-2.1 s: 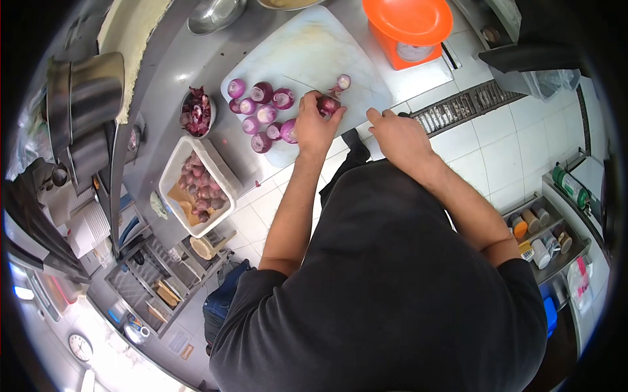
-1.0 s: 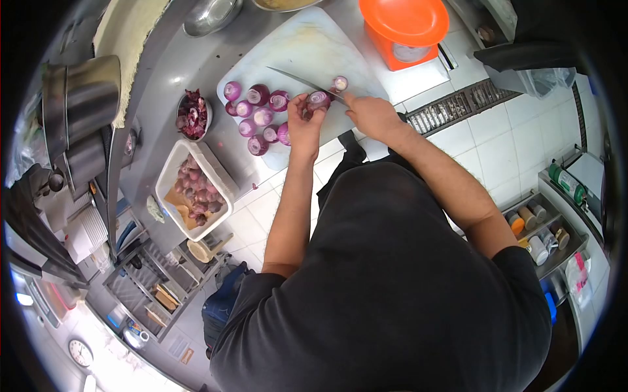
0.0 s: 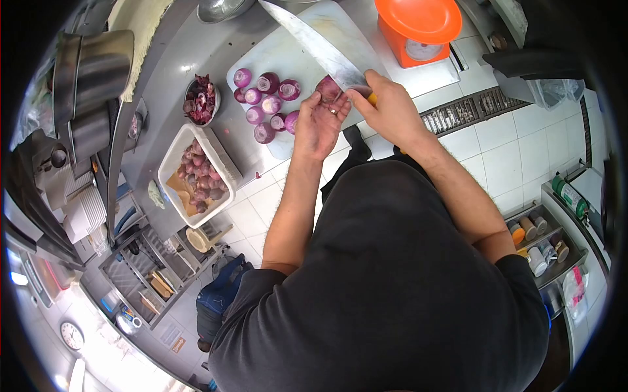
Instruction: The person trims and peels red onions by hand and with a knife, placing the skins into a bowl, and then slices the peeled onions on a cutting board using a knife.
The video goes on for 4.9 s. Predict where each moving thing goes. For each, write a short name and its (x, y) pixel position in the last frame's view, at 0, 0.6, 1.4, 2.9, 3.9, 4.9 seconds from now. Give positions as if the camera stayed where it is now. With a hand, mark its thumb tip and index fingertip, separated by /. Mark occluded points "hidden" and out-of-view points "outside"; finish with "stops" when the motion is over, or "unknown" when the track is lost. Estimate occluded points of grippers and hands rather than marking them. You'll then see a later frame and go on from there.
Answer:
large knife with yellow handle: (334, 63) (343, 61) (347, 55) (330, 60) (344, 55) (333, 63)
left hand: (315, 93)/(330, 87) (323, 98)/(336, 91) (328, 97)/(340, 78) (327, 102)/(327, 77) (329, 106)/(327, 71) (339, 108)/(324, 77)
right hand: (351, 94)/(367, 90) (343, 103)/(381, 101) (352, 97)/(361, 97) (346, 100)/(372, 100) (349, 103)/(377, 99) (351, 104)/(386, 106)

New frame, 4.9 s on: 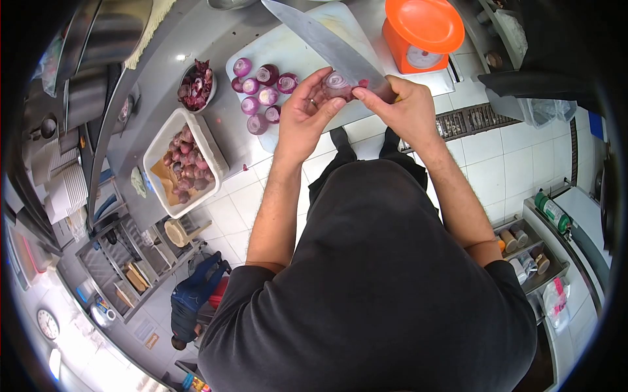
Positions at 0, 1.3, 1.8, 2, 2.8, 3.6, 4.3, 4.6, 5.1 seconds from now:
large knife with yellow handle: (341, 57) (348, 45) (358, 46) (336, 59) (311, 69) (303, 90) (301, 70) (293, 88) (302, 59)
red onion: (337, 85) (334, 72) (319, 72) (310, 79) (310, 102) (309, 113) (311, 112) (307, 117) (316, 113)
left hand: (343, 100)/(330, 69) (347, 90)/(315, 59) (332, 84)/(312, 64) (313, 85)/(311, 73) (305, 111)/(313, 96) (294, 103)/(308, 107) (290, 97)/(318, 111) (290, 92)/(307, 111) (300, 98)/(319, 105)
right hand: (355, 97)/(386, 104) (348, 55)/(362, 78) (359, 69)/(384, 77) (357, 70)/(375, 78) (326, 113)/(366, 102) (324, 125)/(345, 117) (321, 129)/(352, 104) (322, 126)/(345, 104) (325, 119)/(353, 93)

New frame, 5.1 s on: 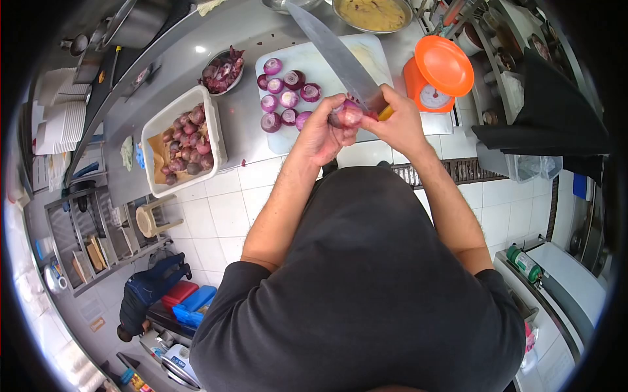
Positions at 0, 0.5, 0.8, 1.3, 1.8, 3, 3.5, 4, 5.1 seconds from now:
large knife with yellow handle: (346, 67) (336, 81) (344, 78) (359, 64) (341, 70) (335, 75) (336, 68) (349, 66) (341, 69)
red onion: (346, 114) (340, 114) (341, 113) (330, 103) (328, 110) (327, 109) (332, 109) (331, 100) (337, 106)
left hand: (337, 96)/(350, 108) (335, 94)/(351, 99) (333, 91)/(347, 91) (319, 86)/(339, 92) (314, 91)/(338, 97) (314, 82)/(342, 79) (319, 81)/(343, 76) (309, 75)/(333, 81) (326, 83)/(348, 84)
right hand: (352, 121)/(379, 107) (350, 125)/(361, 119) (353, 126)/(363, 121) (366, 109)/(380, 112) (353, 116)/(375, 116) (345, 120)/(374, 122) (344, 115)/(372, 121) (355, 117)/(373, 120) (353, 114)/(389, 110)

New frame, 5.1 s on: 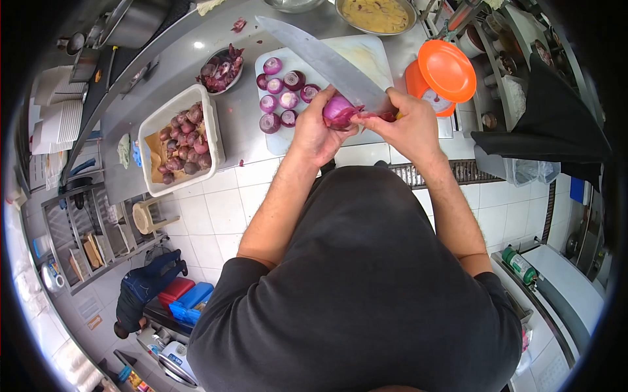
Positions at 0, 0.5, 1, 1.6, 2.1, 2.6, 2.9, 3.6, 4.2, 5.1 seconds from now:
large knife with yellow handle: (343, 74) (340, 78) (347, 79) (346, 71) (343, 77) (353, 64) (338, 76) (373, 68) (373, 83) (387, 93)
red onion: (339, 112) (340, 115) (338, 107) (346, 109) (342, 112) (345, 114) (342, 119) (329, 101) (327, 75) (325, 78)
bunch of onion skins and trimmed ends: (362, 108) (362, 108) (362, 108) (362, 108) (362, 108) (362, 108) (362, 108) (362, 108) (362, 108) (390, 108)
left hand: (328, 88)/(350, 89) (333, 91)/(350, 95) (324, 87)/(350, 91) (338, 89)/(360, 94) (335, 88)/(352, 93) (339, 90)/(353, 99) (336, 94)/(361, 106) (318, 86)/(333, 95) (339, 69)/(327, 63) (385, 114)/(381, 104)
right hand: (354, 122)/(392, 118) (353, 124)/(392, 122) (361, 124)/(385, 128) (358, 115)/(395, 113) (360, 126)/(373, 123) (361, 114)/(383, 112) (359, 119)/(380, 120) (377, 100)/(377, 113) (376, 107)/(391, 110) (400, 128)/(400, 112)

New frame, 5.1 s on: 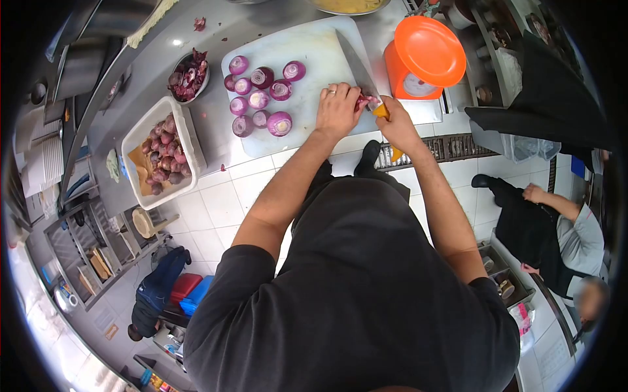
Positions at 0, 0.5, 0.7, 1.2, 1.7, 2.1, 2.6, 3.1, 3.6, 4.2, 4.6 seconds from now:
large knife with yellow handle: (363, 80) (368, 94) (366, 93) (363, 92) (366, 85) (366, 86) (367, 87) (362, 89) (374, 104) (307, 91) (287, 83)
bunch of onion skins and trimmed ends: (364, 102) (317, 79) (185, 66) (189, 77) stops
piece of red onion skin: (199, 24) (199, 24) (199, 24) (199, 24) hidden hidden hidden (171, 81) hidden hidden hidden
left hand: (363, 104)/(358, 93) (315, 80)/(313, 77) (196, 61)/(196, 63) (194, 73)/(176, 67) (185, 86)/(180, 83) (185, 37)/(178, 31) (193, 22)/(190, 22) (188, 83)/(187, 81) (190, 103)/(177, 93) (290, 130)/(284, 106) (290, 135)/(280, 108)
right hand: (380, 118)/(379, 100) (383, 129)/(378, 112) (380, 131)/(376, 114) (378, 132)/(376, 114) (375, 129)/(378, 113) (375, 128)/(379, 112) (372, 128)/(380, 112) (373, 131)/(378, 112) (385, 139)/(390, 129) (327, 122)/(323, 98) (306, 110)/(301, 88)

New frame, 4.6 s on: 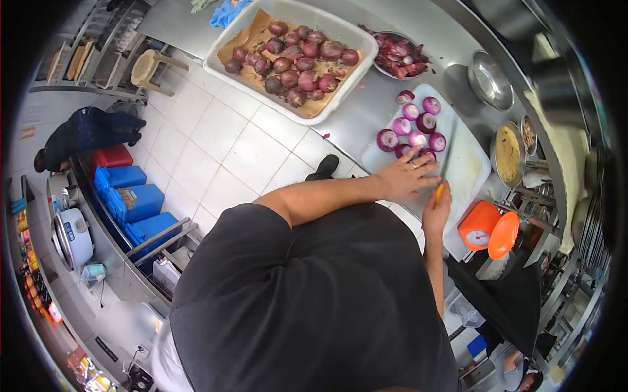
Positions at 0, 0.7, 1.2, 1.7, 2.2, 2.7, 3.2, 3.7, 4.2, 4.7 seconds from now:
large knife with yellow handle: (446, 165) (457, 182) (457, 181) (458, 182) (458, 181) (458, 181) (457, 181) (458, 182) (455, 191) (456, 217)
red onion: (263, 66) (263, 66) (263, 66) (263, 66) (263, 66) (264, 64) (271, 64) (278, 65) (433, 173) (443, 202)
left hand: (416, 194)/(438, 179) (242, 55)/(243, 49) (233, 61)/(233, 56) (287, 83)/(293, 73) (240, 63)/(246, 54) (264, 74)/(266, 59) (275, 66)/(287, 49) (282, 72)/(288, 58) (431, 186)/(441, 166) (440, 215)/(448, 197)
right hand: (434, 190)/(447, 178) (439, 203)/(446, 206) (440, 203)/(446, 206) (440, 203)/(446, 206) (439, 203)/(445, 207) (439, 203)/(445, 207) (439, 203)/(444, 206) (441, 204)/(445, 207) (443, 214)/(442, 216) (440, 245)/(442, 248)

